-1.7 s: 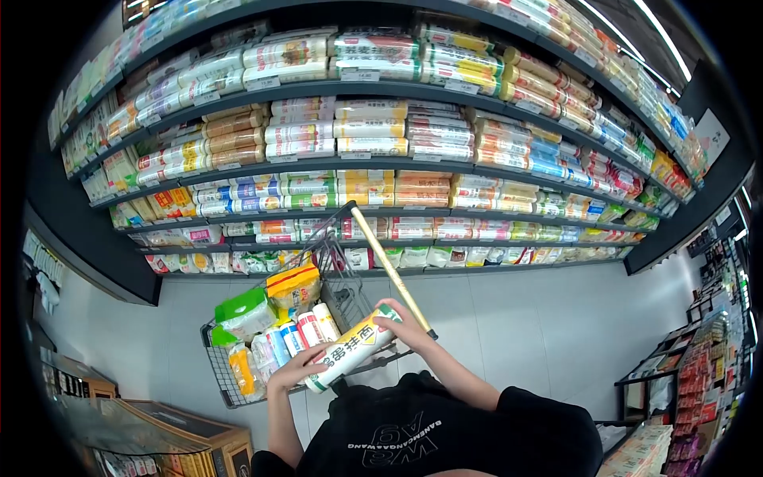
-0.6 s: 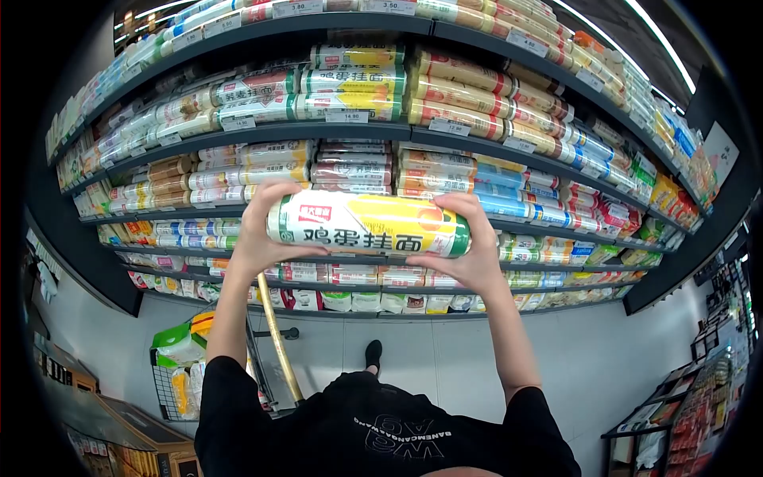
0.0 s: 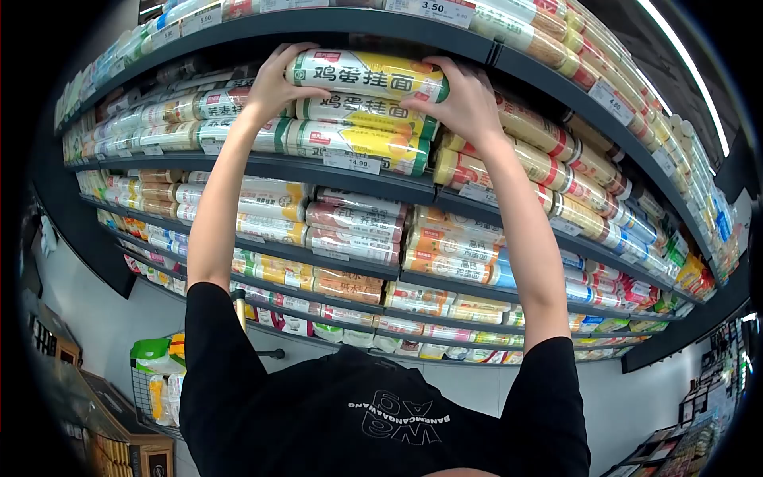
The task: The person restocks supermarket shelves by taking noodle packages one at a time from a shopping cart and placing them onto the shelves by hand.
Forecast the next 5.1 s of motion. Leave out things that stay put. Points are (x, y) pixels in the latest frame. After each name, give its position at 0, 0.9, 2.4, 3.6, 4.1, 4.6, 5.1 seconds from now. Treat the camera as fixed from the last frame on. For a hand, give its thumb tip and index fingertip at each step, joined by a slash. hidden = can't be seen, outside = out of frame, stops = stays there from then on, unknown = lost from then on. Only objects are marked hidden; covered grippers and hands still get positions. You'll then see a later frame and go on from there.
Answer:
yellow and white egg noodle roll with green ends: (367, 76) (368, 75) (302, 138) hidden hidden hidden hidden
light blue noodle roll: (184, 400) (184, 400) (184, 400) (227, 421) (220, 421) (173, 447) (182, 473)
wire shopping cart: (173, 382) (173, 382) (228, 432) (240, 416) stops
left hand: (327, 94)/(318, 49) (195, 297)/(181, 287) outside (178, 462)/(184, 462) (180, 436)/(187, 439) (155, 404)/(173, 412) (165, 446)/(173, 449)
right hand: (408, 106)/(430, 65) (405, 91)/(429, 65) (293, 445)/(293, 440) (216, 435)/(236, 436) (207, 433)/(227, 433) (160, 460)/(177, 456) outside

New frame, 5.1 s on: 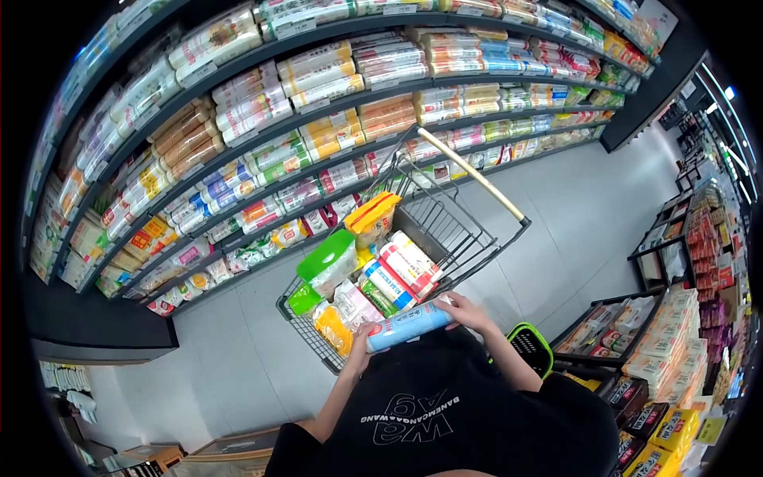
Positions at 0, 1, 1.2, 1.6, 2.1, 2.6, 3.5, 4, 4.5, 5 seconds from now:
light blue noodle roll: (409, 326) (592, 206) (594, 189) (573, 142) (555, 101) (522, 59) (498, 54) stops
wire shopping cart: (384, 268) (384, 268) (384, 268) (384, 268) (384, 268) (384, 268) (384, 268) (417, 241) (465, 225) (505, 202)
left hand: (371, 324)/(376, 323) (571, 191)/(565, 189) (572, 170)/(569, 172) (554, 142)/(546, 138) (548, 108)/(538, 90) (514, 60)/(508, 47) (436, 96)/(424, 98) (475, 152)/(458, 158) (518, 141)/(499, 145) (574, 205)/(566, 207)
right hand: (438, 300)/(437, 299) (616, 201)/(608, 202) (616, 186)/(610, 189) (590, 141)/(588, 136) (570, 112)/(565, 94) (535, 66)/(533, 53) (512, 56)/(513, 48) (540, 108)/(537, 102) (568, 173)/(563, 171) (589, 184)/(584, 183)

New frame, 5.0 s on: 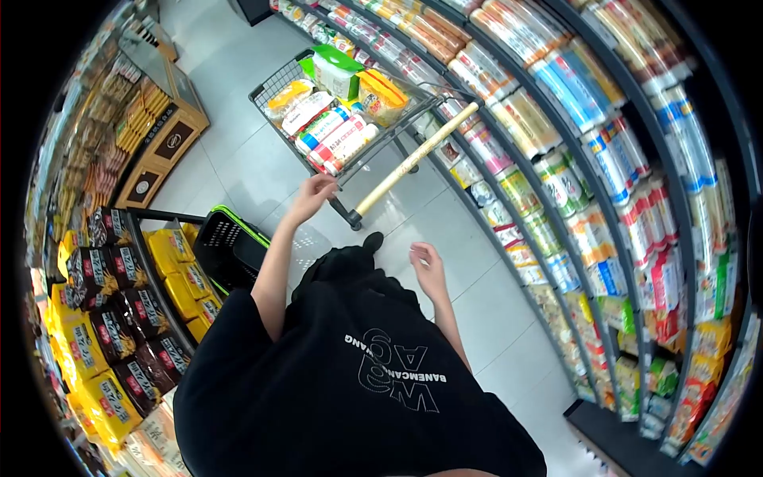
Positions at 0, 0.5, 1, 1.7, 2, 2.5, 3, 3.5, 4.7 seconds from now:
white noodle roll with blue bands: (322, 129) (322, 129) (336, 120) (338, 132) (316, 127) (306, 291) outside (508, 425) (630, 282)
wire shopping cart: (340, 117) (359, 144) (386, 189) stops
left hand: (335, 186)/(336, 182) (327, 190)/(323, 183) (338, 181)/(332, 166) (349, 184)/(347, 184) (324, 181)/(336, 183) (330, 246)/(348, 301) (416, 438)/(429, 424) (513, 380)/(525, 371) (614, 300)/(612, 269)
right hand: (412, 253)/(414, 244) (441, 232)/(438, 228) (350, 190)/(349, 189) (349, 193)/(349, 197) (365, 175)/(364, 183) (443, 288)/(424, 240) (474, 455)/(476, 425) (466, 416)/(495, 402) (649, 270)/(640, 261)

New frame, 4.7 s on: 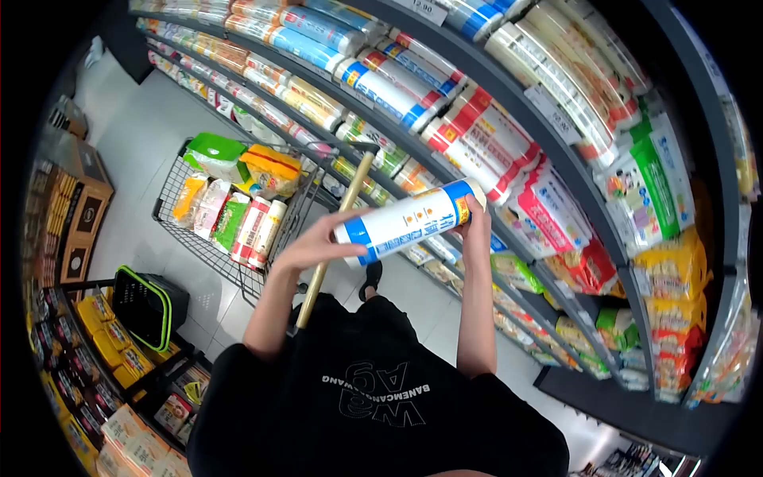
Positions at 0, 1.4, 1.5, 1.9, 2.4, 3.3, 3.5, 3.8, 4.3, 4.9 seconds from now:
white noodle roll with blue bands: (409, 221) (392, 71) (389, 68) (399, 73) stops
white noodle roll with red bands: (250, 229) (250, 229) (250, 229) (250, 229) (251, 232) (265, 249) (279, 242) (328, 223) (415, 214) (479, 148)
left hand: (366, 253)/(374, 213) (283, 197)/(282, 195) (269, 226)/(268, 225) (235, 251)/(226, 246) (240, 238)/(227, 231) (236, 243)/(244, 242) (236, 236)/(257, 228) (269, 198)/(313, 203) (371, 218)/(399, 188) (462, 133)/(488, 115)
right hand: (469, 195)/(461, 191) (394, 80)/(398, 51) (381, 82)/(385, 58) (266, 217)/(262, 208) (258, 231)/(260, 223) (270, 213)/(270, 211) (270, 179)/(261, 190) (340, 154)/(339, 147) (472, 214)/(479, 199) (517, 188)/(540, 169)

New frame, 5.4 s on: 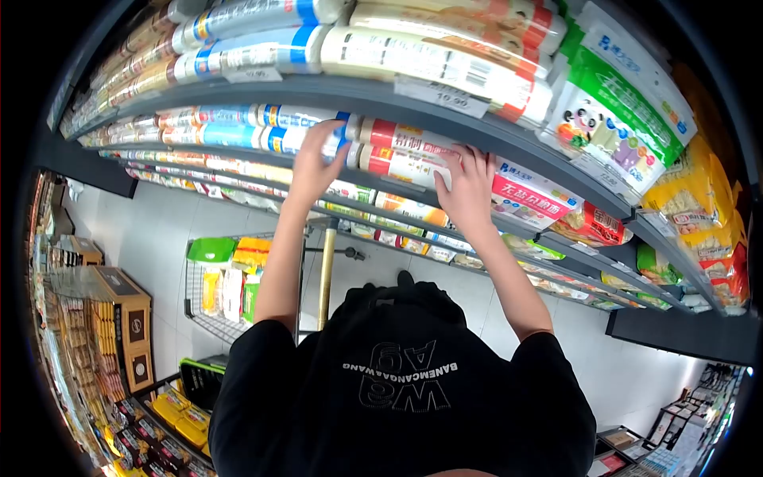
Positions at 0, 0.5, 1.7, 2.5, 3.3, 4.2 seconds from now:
cream noodle roll with orange end: (281, 304) (281, 304) (277, 310) (241, 234) (444, 29) (439, 12)
left hand: (344, 148)/(339, 128) (262, 307)/(258, 307) (278, 318)/(276, 314) (231, 250)/(258, 221) (373, 42)/outside (394, 22)/outside
right hand: (441, 175)/(446, 158) (297, 280)/(294, 274) (272, 296)/(275, 289) (248, 269)/(251, 214) (545, 91)/(580, 53) (511, 40)/(536, 17)

